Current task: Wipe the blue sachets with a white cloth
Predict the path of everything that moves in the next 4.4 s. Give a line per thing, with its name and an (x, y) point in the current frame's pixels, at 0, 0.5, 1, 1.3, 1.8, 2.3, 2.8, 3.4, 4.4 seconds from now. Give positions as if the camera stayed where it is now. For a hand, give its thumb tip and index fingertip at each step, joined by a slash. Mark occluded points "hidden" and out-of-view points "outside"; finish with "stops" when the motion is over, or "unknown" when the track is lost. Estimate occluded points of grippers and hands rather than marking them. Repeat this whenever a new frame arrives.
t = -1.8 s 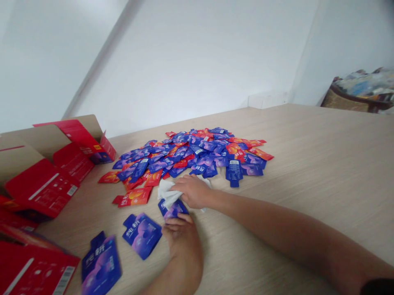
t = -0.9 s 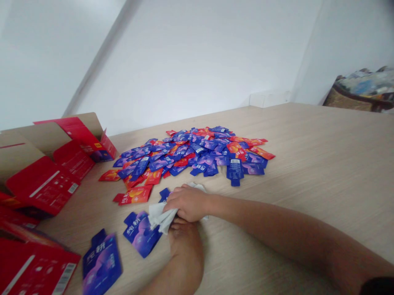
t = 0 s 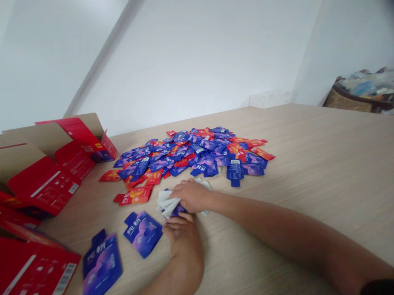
white cloth: (169, 203) (165, 212) (162, 210) (170, 199) (168, 205) (165, 211) (162, 210) (163, 209) (168, 197)
right hand: (181, 203)/(172, 201) (178, 212)/(167, 212) (178, 208)/(165, 207) (182, 201)/(172, 198) (180, 207)/(171, 203) (178, 211)/(167, 210) (178, 209)/(165, 207) (179, 209)/(167, 207) (181, 201)/(170, 196)

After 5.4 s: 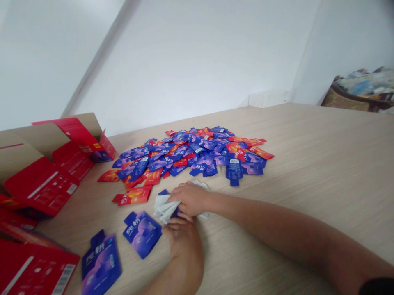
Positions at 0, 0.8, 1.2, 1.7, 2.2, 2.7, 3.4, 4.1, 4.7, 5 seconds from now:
white cloth: (166, 206) (170, 198) (163, 214) (164, 201) (167, 198) (167, 206) (168, 204) (170, 198) (168, 202) (166, 212)
right hand: (179, 208)/(169, 206) (181, 203)/(173, 198) (178, 212)/(166, 212) (178, 203)/(166, 199) (179, 200)/(169, 198) (179, 206)/(171, 205) (180, 205)/(171, 203) (181, 201)/(173, 197) (180, 204)/(169, 200) (178, 212)/(167, 210)

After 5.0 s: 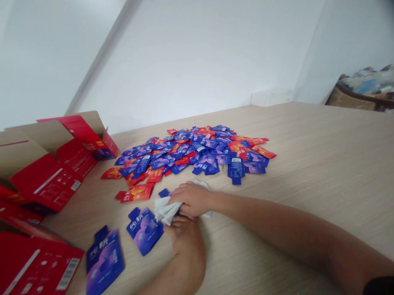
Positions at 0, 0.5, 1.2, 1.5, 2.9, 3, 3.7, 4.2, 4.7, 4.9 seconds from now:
white cloth: (167, 209) (165, 216) (165, 207) (172, 196) (166, 198) (164, 213) (164, 217) (166, 194) (171, 198) (165, 200)
right hand: (180, 210)/(169, 208) (178, 214)/(167, 213) (180, 207)/(168, 205) (183, 198)/(174, 195) (180, 200)/(168, 198) (178, 209)/(166, 209) (177, 213)/(166, 214) (180, 197)/(166, 188) (181, 198)/(171, 194) (178, 200)/(166, 195)

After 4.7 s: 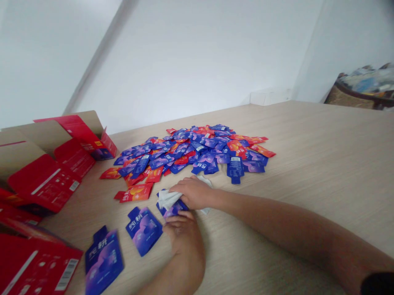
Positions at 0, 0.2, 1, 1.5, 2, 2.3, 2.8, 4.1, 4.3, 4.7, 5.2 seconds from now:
white cloth: (170, 197) (164, 200) (165, 212) (163, 204) (170, 198) (163, 217) (167, 193) (171, 195) (167, 187) (167, 204) (163, 198)
left hand: (182, 223)/(177, 215) (182, 224)/(176, 215) (181, 224)/(176, 216) (181, 222)/(176, 215) (181, 224)/(176, 216) (180, 224)/(175, 224) (181, 223)/(177, 214) stops
right hand: (181, 197)/(170, 194) (178, 200)/(165, 195) (178, 207)/(166, 206) (178, 202)/(165, 199) (181, 197)/(170, 194) (176, 211)/(164, 213) (179, 193)/(169, 190) (182, 194)/(173, 192) (180, 190)/(169, 184) (178, 203)/(168, 201) (177, 197)/(165, 192)

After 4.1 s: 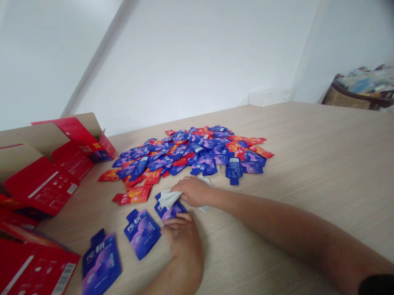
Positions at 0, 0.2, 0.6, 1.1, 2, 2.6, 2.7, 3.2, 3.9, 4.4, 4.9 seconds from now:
white cloth: (170, 197) (166, 189) (166, 207) (162, 200) (159, 217) (161, 203) (158, 222) (166, 199) (169, 199) (162, 217) (161, 206)
right hand: (181, 196)/(172, 194) (179, 192)/(168, 186) (177, 205)/(167, 203) (175, 199)/(164, 194) (173, 211)/(160, 209) (175, 201)/(162, 198) (172, 214)/(158, 214) (177, 197)/(167, 193) (179, 196)/(171, 194) (175, 215)/(167, 214) (174, 205)/(163, 201)

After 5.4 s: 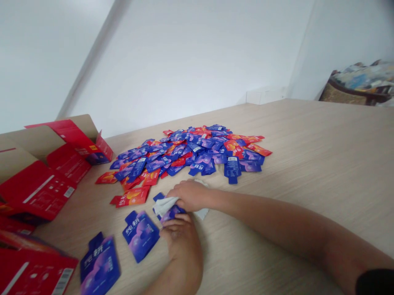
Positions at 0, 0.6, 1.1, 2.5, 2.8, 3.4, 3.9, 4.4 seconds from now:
white cloth: (166, 205) (159, 222) (160, 206) (170, 197) (159, 222) (166, 196) (164, 211) (157, 226)
left hand: (180, 226)/(174, 218) (179, 227)/(173, 224) (179, 226)/(174, 219) (179, 227)/(174, 218) (180, 227)/(175, 225) (179, 226)/(173, 218) (178, 225)/(174, 218) (180, 226)/(178, 227)
right hand: (177, 203)/(169, 200) (171, 218)/(165, 220) (174, 204)/(163, 201) (180, 196)/(175, 192) (173, 216)/(164, 215) (177, 196)/(170, 193) (177, 207)/(168, 205) (170, 219)/(161, 219)

